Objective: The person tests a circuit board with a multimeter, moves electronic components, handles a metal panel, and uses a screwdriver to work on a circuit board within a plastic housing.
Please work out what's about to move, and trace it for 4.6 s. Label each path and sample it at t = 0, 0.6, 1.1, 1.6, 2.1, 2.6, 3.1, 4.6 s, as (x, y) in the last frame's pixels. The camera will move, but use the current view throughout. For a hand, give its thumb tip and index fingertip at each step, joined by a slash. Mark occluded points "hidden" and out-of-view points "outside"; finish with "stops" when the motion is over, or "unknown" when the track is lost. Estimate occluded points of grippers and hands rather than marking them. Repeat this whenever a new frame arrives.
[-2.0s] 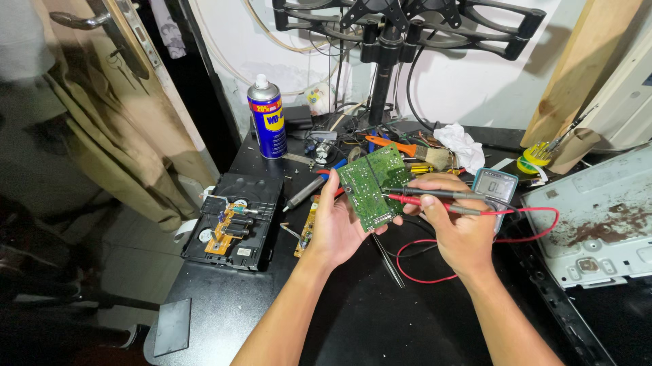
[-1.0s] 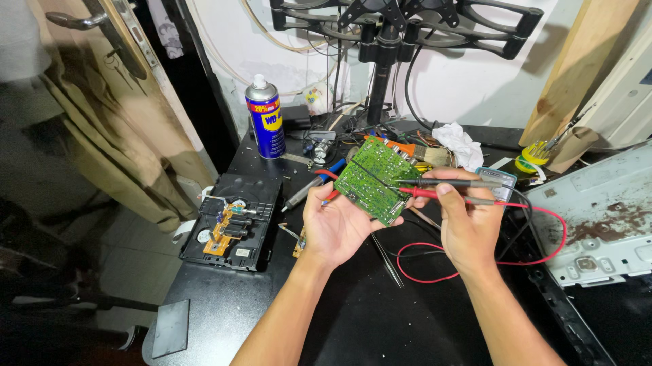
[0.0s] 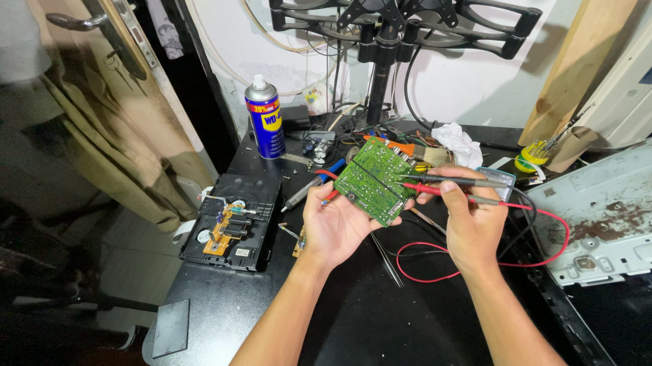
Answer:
red and black multimeter probes: (450, 187) (432, 198) (430, 201) (433, 200) (426, 199) (428, 198) stops
right hand: (445, 183)/(441, 172) (426, 196)/(425, 184) (422, 197)/(421, 185) (423, 195)/(421, 184) (419, 195)/(414, 184) (421, 195)/(416, 185) (421, 196)/(417, 183) (432, 200)/(425, 190)

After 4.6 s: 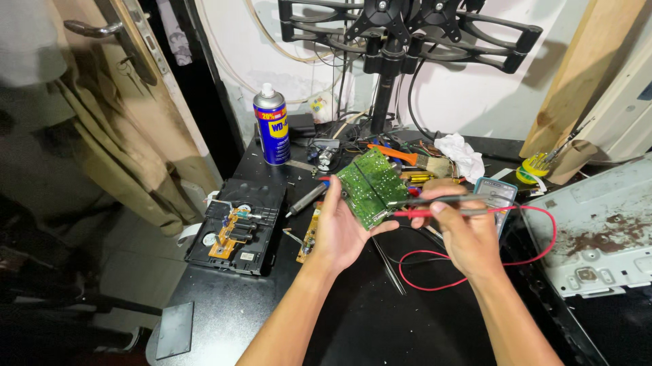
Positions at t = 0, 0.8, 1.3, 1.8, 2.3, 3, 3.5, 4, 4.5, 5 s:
green circuit board: (372, 188) (353, 172) (353, 181) (368, 188) (366, 187) (366, 187) (366, 187) (366, 188) (365, 188) (359, 183)
red and black multimeter probes: (436, 206) (370, 207) (395, 185) (416, 174) (412, 177) (415, 176) (414, 177) (412, 178) (411, 180) (415, 177)
left hand: (331, 177)/(378, 172) (322, 179)/(370, 193) (319, 181)/(362, 173) (327, 177)/(371, 174) (324, 177)/(372, 172) (325, 179)/(369, 173) (325, 179)/(369, 172) (326, 180)/(368, 172) (324, 182)/(367, 173) (318, 177)/(365, 169)
right hand: (436, 206)/(429, 196) (360, 210)/(350, 208) (383, 190)/(372, 184) (406, 173)/(399, 161) (400, 175)/(393, 164) (403, 173)/(396, 163) (400, 175)/(396, 164) (400, 176)/(393, 165) (398, 177)/(391, 165) (404, 173)/(395, 162)

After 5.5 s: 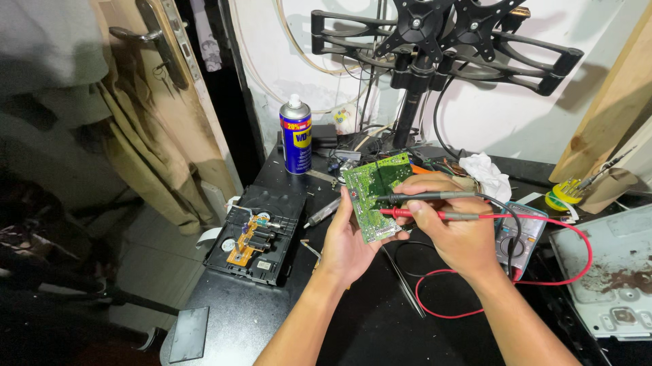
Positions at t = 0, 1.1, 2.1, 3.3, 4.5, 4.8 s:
right hand: (414, 200)/(407, 191) (412, 200)/(404, 189) (410, 201)/(403, 186) (411, 200)/(402, 184) (405, 203)/(396, 185) (407, 201)/(395, 184)

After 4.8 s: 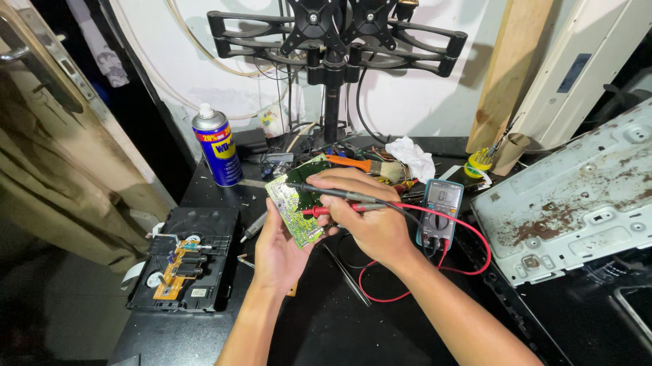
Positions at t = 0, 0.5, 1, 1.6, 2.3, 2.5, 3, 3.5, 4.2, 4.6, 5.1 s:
green circuit board: (300, 198) (296, 195) (286, 189) stops
red and black multimeter probes: (342, 201) (372, 173) (367, 182) (348, 203) (342, 208) stops
left hand: (266, 202)/(305, 192) (254, 196)/(295, 179) (243, 194)/(286, 172) (246, 195)/(290, 176) (249, 196)/(291, 179) (248, 196)/(290, 178) (249, 196)/(290, 178) stops
right hand: (330, 199)/(315, 185) (367, 165)/(359, 159) (356, 180)/(347, 173) (335, 203)/(327, 194) (328, 209)/(320, 195) (329, 207)/(321, 194) (328, 208)/(318, 197) (327, 209)/(316, 199) stops

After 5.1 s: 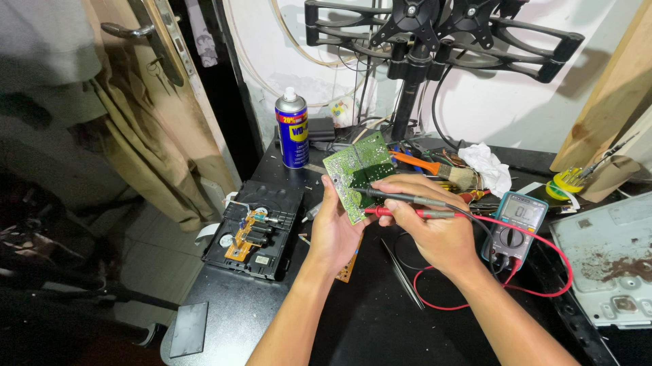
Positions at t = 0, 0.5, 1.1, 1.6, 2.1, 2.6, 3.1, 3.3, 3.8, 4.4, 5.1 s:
green circuit board: (360, 174) (358, 174) (358, 174) (358, 174) (358, 175) (349, 176) (356, 178) (357, 177) (358, 178) (357, 179) (371, 190)
red and black multimeter probes: (407, 205) (406, 206) (405, 206) (404, 208) (404, 208) (401, 207) (402, 209) (401, 208) (401, 209) (412, 203) (461, 259)
right hand: (392, 203)/(383, 187) (392, 203)/(384, 190) (391, 205)/(383, 191) (389, 207)/(382, 196) (390, 208)/(381, 197) (382, 207)/(373, 199) (386, 206)/(378, 193) (386, 207)/(378, 194) (386, 208)/(376, 197) (394, 201)/(385, 188) (451, 232)/(435, 234)

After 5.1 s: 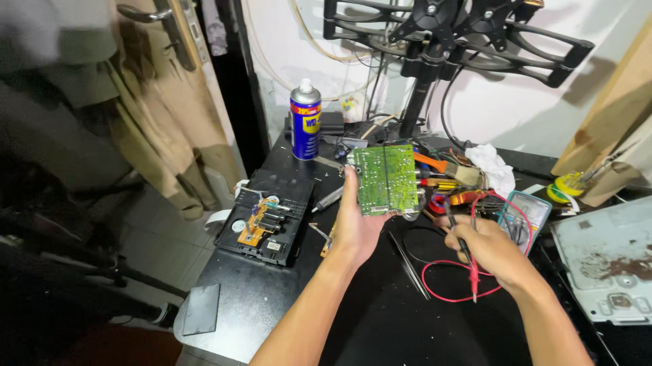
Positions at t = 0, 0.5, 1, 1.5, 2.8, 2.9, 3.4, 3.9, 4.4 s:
green circuit board: (385, 180) (393, 186) (440, 204) (437, 220) (282, 183) (284, 185) (286, 181) (271, 180) (271, 180)
red and black multimeter probes: (466, 251) (448, 268) (448, 263) stops
tan circuit board with green transformer: (330, 240) (330, 240) (330, 240) (330, 240) (330, 240) (330, 240) (342, 232) (349, 239) (320, 219)
left hand: (346, 169)/(386, 162) (366, 179)/(397, 180) (441, 231)/(428, 196) (443, 257)/(433, 193) (275, 198)/(268, 179) (275, 197)/(269, 178) (290, 184)/(284, 170) (338, 219)/(343, 205) (287, 237)/(284, 221)
right hand: (456, 225)/(440, 227) (421, 256)/(437, 245) (481, 191)/(451, 191) (444, 210)/(438, 198) (299, 178)/(309, 172) (301, 180)/(310, 172) (335, 233)/(345, 197) (350, 255)/(352, 203) (328, 238)/(329, 191)

